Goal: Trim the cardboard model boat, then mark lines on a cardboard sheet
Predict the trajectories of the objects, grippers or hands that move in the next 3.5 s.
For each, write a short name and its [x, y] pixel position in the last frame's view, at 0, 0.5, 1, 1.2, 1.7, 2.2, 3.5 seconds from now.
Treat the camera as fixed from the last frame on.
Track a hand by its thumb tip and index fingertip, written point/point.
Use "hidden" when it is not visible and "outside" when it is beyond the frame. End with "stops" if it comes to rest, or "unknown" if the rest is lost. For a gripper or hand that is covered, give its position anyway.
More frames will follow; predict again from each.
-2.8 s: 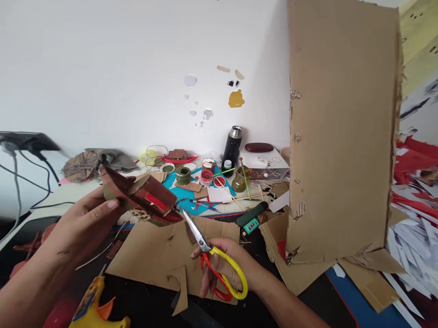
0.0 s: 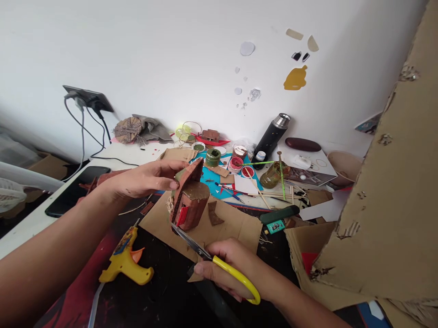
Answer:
brown and red cardboard model boat: [188, 197] [182, 190] [167, 171] [160, 165] [139, 170] [110, 174] [91, 178]
scissors with yellow and red handles: [212, 260] [211, 281] [234, 253] [235, 247] [230, 236] [231, 244] [231, 244]
yellow hot glue gun: [123, 261] [123, 261] [123, 261] [123, 261] [123, 261] [123, 261] [187, 213]
left hand: [179, 188]/[199, 173] [167, 172]/[185, 162] [142, 154]/[158, 145] [135, 153]/[151, 146] [108, 160]/[131, 144] [70, 165]/[90, 154] [49, 182]/[71, 162]
right hand: [190, 270]/[210, 280] [187, 324]/[201, 302] [213, 265]/[221, 257] [225, 256]/[231, 249] [215, 254]/[211, 240] [101, 312]/[149, 257] [171, 221]/[171, 225]

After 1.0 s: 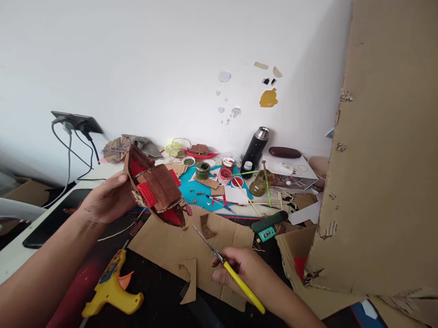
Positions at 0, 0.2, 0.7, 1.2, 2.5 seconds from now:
brown and red cardboard model boat: [156, 188] [149, 183] [128, 190] [99, 197] [79, 202]
scissors with yellow and red handles: [224, 264] [227, 259] [221, 247] [222, 256] [222, 256]
yellow hot glue gun: [109, 290] [109, 290] [109, 290] [109, 290] [173, 229]
left hand: [131, 174]/[147, 164] [124, 174]/[140, 165] [97, 183]/[120, 165] [59, 191]/[79, 178] [36, 210]/[59, 187]
right hand: [205, 280]/[214, 271] [218, 270]/[225, 261] [208, 269]/[203, 254] outside/[139, 281] [160, 237]/[161, 243]

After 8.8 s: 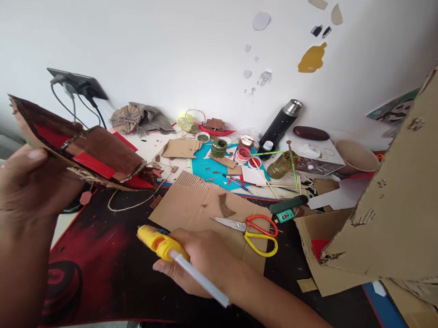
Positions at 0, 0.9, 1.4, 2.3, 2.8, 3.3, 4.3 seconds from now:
brown and red cardboard model boat: hidden [137, 171] [176, 180] [193, 194] [197, 196] [203, 192] [232, 186]
yellow hot glue gun: [163, 246] [132, 259] stops
right hand: [153, 267]/[167, 256] [172, 212]/[173, 216] [201, 200]/[203, 205] [209, 204]/[221, 206] [213, 200]/[220, 198] [216, 195]/[223, 194] [241, 184]/[241, 182]

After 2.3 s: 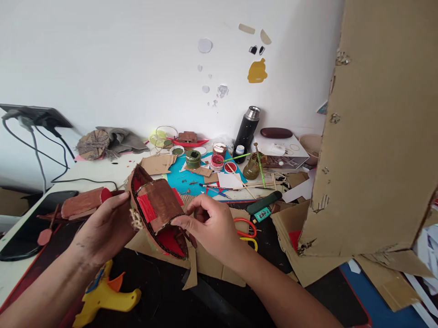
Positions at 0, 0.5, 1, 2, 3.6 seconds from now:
brown and red cardboard model boat: [157, 211] [163, 213] [171, 208] [197, 196] [200, 196]
left hand: [136, 193]/[148, 186] [148, 192]/[157, 188] [158, 188]/[165, 186] unknown
right hand: [167, 219]/[187, 218] [171, 214]/[186, 211] [177, 209]/[191, 206] [203, 193]/[209, 191] [215, 190]/[212, 188]

